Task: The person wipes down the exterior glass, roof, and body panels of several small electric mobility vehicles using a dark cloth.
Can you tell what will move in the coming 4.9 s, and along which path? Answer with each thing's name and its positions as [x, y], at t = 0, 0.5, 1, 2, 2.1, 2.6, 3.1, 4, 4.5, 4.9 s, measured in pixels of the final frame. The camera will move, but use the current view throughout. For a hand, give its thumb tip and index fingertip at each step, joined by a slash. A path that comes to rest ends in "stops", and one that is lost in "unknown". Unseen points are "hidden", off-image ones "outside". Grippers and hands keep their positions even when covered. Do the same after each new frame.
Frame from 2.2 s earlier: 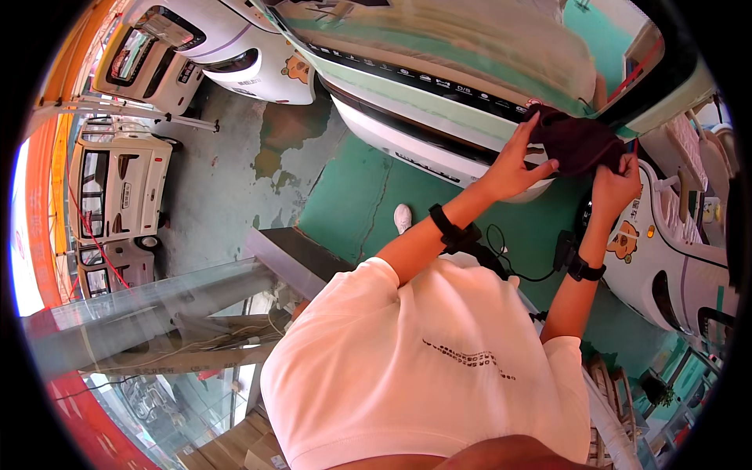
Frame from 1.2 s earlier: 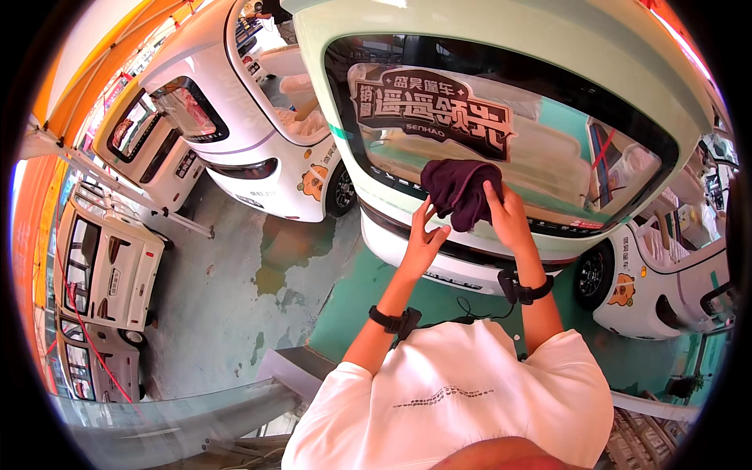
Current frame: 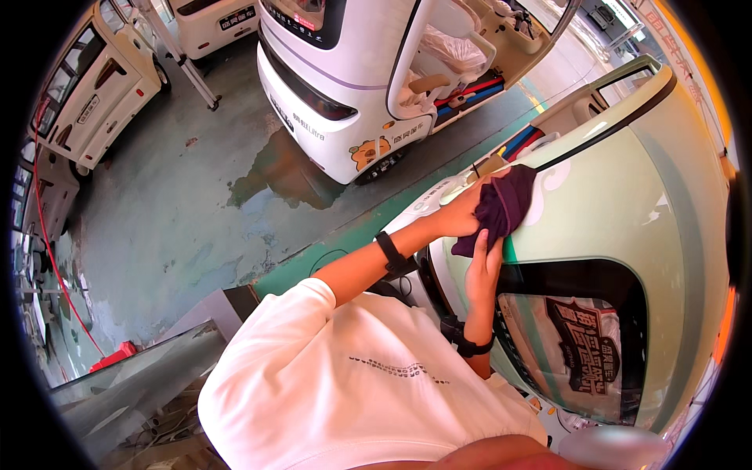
maroon cloth: [501, 208] [510, 172] [528, 185] [524, 182] [535, 175] [572, 170] [578, 144] [561, 110] [571, 48] [574, 43]
left hand: [494, 222]/[510, 171] [495, 182]/[518, 172] [513, 184]/[536, 191] [510, 184]/[512, 207] [520, 177]/[524, 197] [558, 162]/[573, 171] [569, 137]/[575, 141] [563, 106]/[561, 109] [570, 40]/[570, 43] [576, 34]/[578, 39]
right hand: [484, 231]/[483, 219] [473, 165]/[488, 175] [475, 150]/[506, 177] [498, 137]/[512, 182] [512, 138]/[522, 172] [568, 157]/[578, 178] [571, 141]/[580, 148] [559, 119]/[567, 125] [558, 71]/[568, 79] [555, 55]/[557, 59]

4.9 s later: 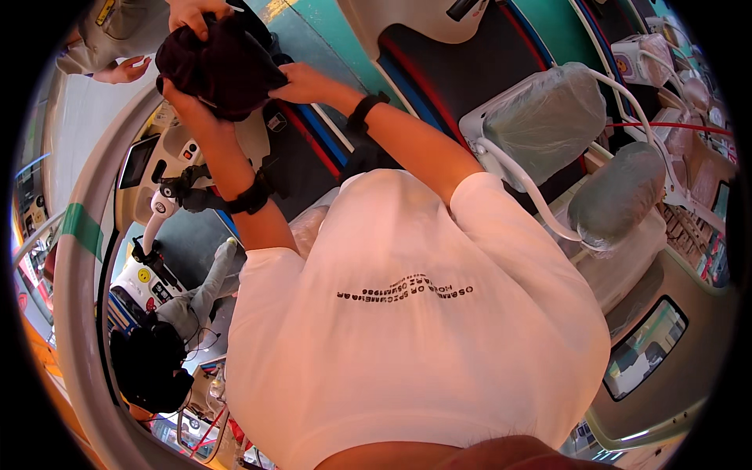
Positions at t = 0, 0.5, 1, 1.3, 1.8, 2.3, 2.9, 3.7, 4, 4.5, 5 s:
maroon cloth: [217, 68] [145, 6] stops
grey and blue cloth: [268, 49] [419, 69] [500, 92] [537, 167] [539, 209] [525, 186] [511, 176] outside outside outside outside
left hand: [168, 73]/[183, 45] [170, 38]/[177, 27] [486, 92]/[498, 72] [518, 130]/[533, 120] [521, 203]/[534, 187] [509, 192]/[524, 176] [510, 173]/[515, 164] outside outside outside outside
right hand: [270, 94]/[271, 74] [423, 89]/[412, 73] [500, 99]/[505, 95] [557, 176]/[555, 177] [552, 221]/[556, 209] [527, 204]/[539, 194] [517, 187]/[527, 179] outside unknown

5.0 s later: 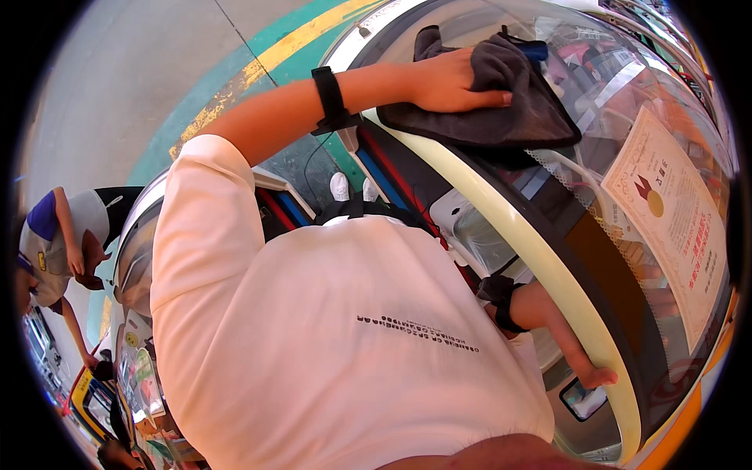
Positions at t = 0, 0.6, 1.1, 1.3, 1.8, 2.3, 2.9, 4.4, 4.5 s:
grey and blue cloth: [499, 94] [491, 80] [473, 34] [442, 17] [545, 88] [561, 27] [588, 45] [672, 160] [673, 150]
left hand: [497, 101]/[496, 87] [477, 109]/[500, 96] [488, 35]/[495, 31] [462, 13]/[462, 14] [547, 117]/[570, 108] [578, 28]/[585, 30] [589, 55]/[602, 57] [708, 158]/[698, 154] [707, 149]/[698, 145]

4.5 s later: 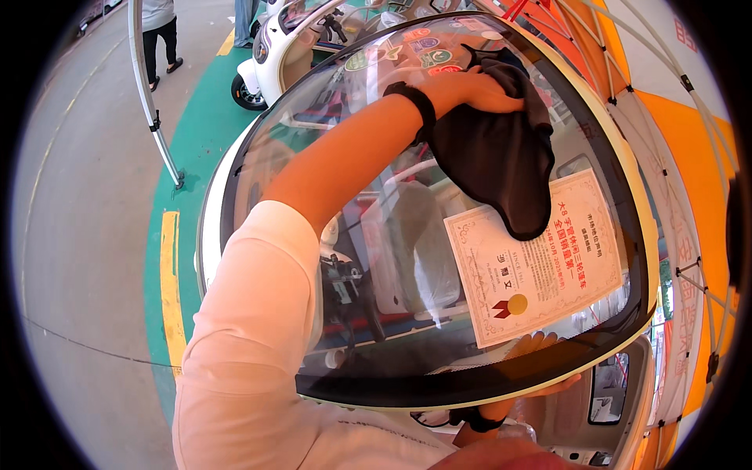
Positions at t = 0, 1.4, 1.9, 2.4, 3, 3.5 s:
grey and blue cloth: [496, 141] [333, 328] [429, 374] [469, 392] [344, 422] [481, 369]
left hand: [524, 105]/[510, 99] [336, 361]/[349, 357] [421, 411]/[433, 404] [462, 432]/[469, 431] [341, 409]/[342, 393] [467, 384]/[470, 373]
right hand: [474, 375]/[473, 379] [543, 348]/[543, 329] [574, 359]/[574, 330] [571, 362]/[571, 325] [521, 376]/[491, 340] [492, 401]/[487, 373]

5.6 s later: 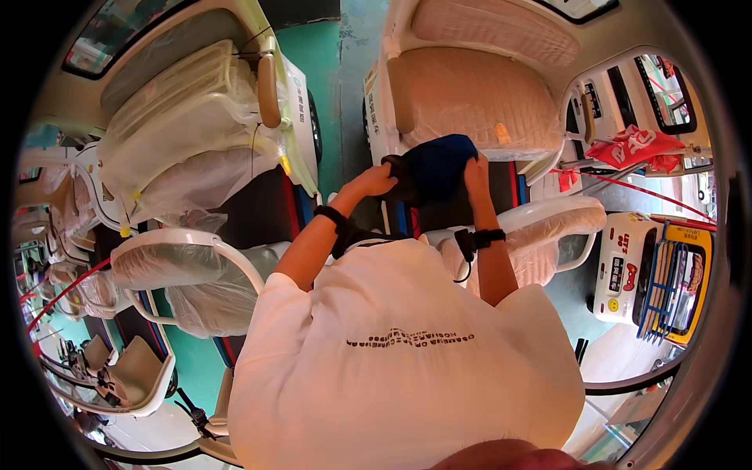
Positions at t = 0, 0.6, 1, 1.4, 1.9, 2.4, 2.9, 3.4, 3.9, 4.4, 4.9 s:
grey and blue cloth: [431, 168] [354, 36] outside [390, 11] outside outside outside outside outside outside outside
left hand: [396, 181]/[387, 169] [356, 47]/[363, 42] outside [399, 14]/[401, 10] outside outside outside outside outside outside outside
right hand: [466, 157]/[459, 154] [360, 43]/[360, 21] outside outside outside outside outside outside outside outside outside

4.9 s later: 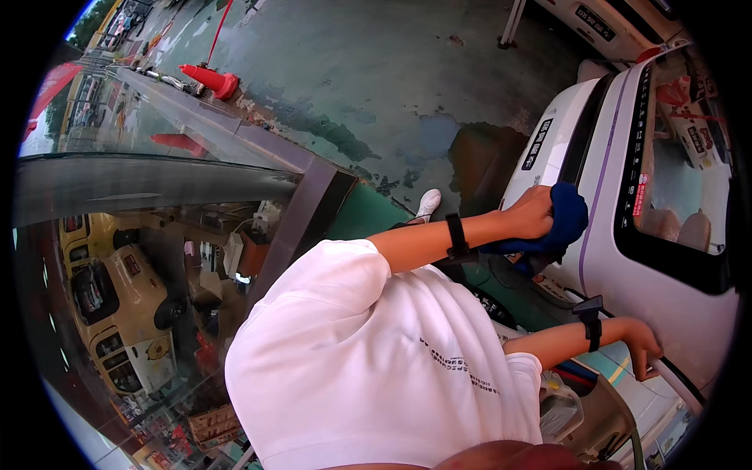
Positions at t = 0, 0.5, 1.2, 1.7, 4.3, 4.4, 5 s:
grey and blue cloth: [559, 220] [521, 150] [539, 72] [543, 4] [634, 103] [624, 97] [688, 76]
left hand: [561, 220]/[563, 212] [532, 170]/[533, 125] [542, 50]/[542, 47] outside unknown
right hand: [669, 353]/[661, 365] [508, 174]/[501, 167] [533, 86]/[527, 86] [528, 12]/[526, 5] [638, 95]/[638, 100] [636, 99]/[635, 103] [682, 65]/[690, 86]

